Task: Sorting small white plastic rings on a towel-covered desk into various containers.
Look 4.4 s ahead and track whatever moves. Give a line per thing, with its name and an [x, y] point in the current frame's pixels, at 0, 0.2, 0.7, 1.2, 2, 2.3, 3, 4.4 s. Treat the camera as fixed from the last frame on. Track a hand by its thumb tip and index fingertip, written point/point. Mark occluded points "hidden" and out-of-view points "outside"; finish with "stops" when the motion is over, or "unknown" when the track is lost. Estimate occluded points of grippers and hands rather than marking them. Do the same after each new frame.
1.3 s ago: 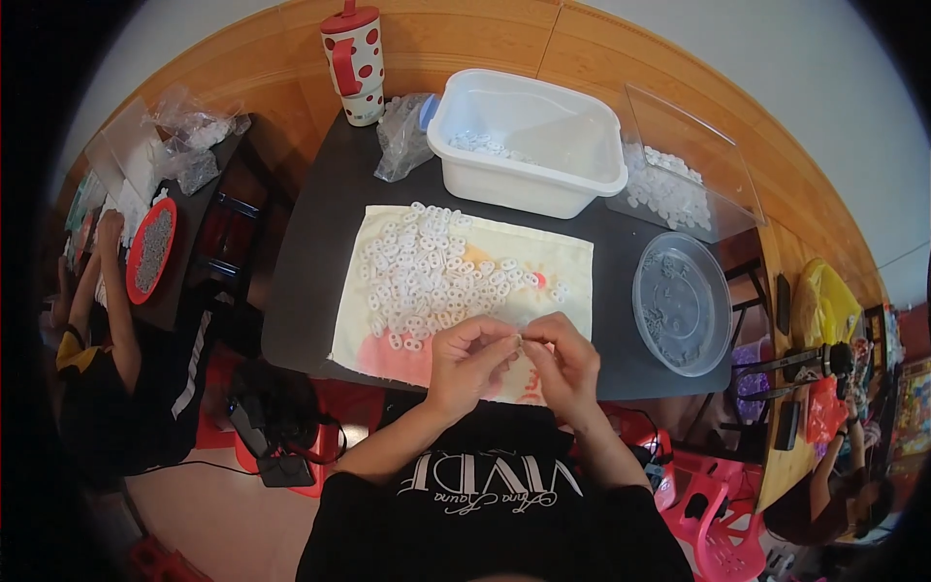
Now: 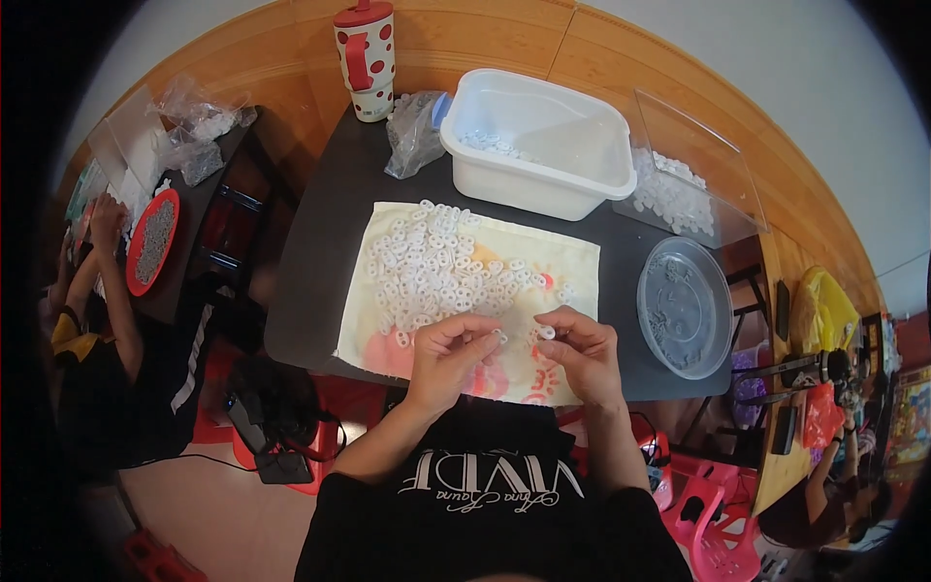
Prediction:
small white plastic ring: [545, 332] [541, 334] [532, 337] [532, 335] [524, 343] hidden hidden [505, 350]
small white plastic ring: [500, 336] [505, 340] [523, 346] [519, 343] [517, 349] hidden hidden hidden
left hand: [493, 340]/[497, 326] [498, 343]/[502, 329] [518, 352]/[528, 334] [512, 352]/[522, 336] [513, 364]/[516, 341] [487, 362]/[498, 346] [472, 354]/[481, 342] [497, 365]/[503, 358]
right hand: [541, 340]/[538, 324] [538, 345]/[531, 332] [535, 341]/[524, 331] [542, 338]/[537, 328] [531, 347]/[528, 335] [559, 335]/[560, 327] [537, 347]/[536, 339] [520, 355]/[516, 343]

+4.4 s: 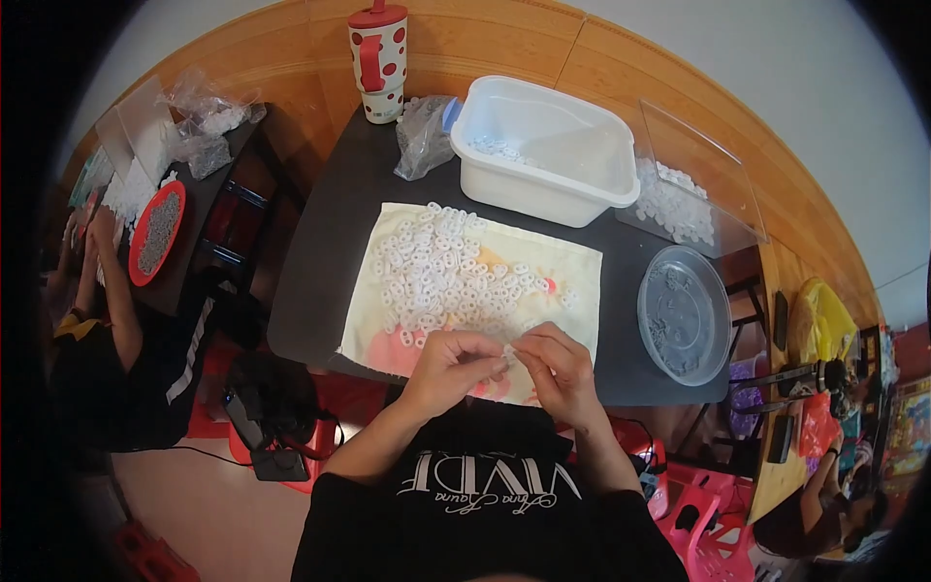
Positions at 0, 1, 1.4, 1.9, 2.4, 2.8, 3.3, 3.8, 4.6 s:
left hand: [499, 366]/[506, 359] [485, 366]/[499, 347] [482, 369]/[492, 358] [475, 374]/[488, 364] [485, 370]/[493, 358] [488, 367]/[493, 353] [488, 367]/[493, 354] [498, 350]/[502, 335] [503, 347]/[511, 330]
right hand: [522, 357]/[518, 345] [511, 373]/[502, 359] [511, 377]/[500, 367] [513, 382]/[503, 374] [547, 360]/[539, 348] [698, 196]/[700, 196] [548, 291]/[550, 284] [537, 297]/[542, 291] [541, 360]/[534, 345]

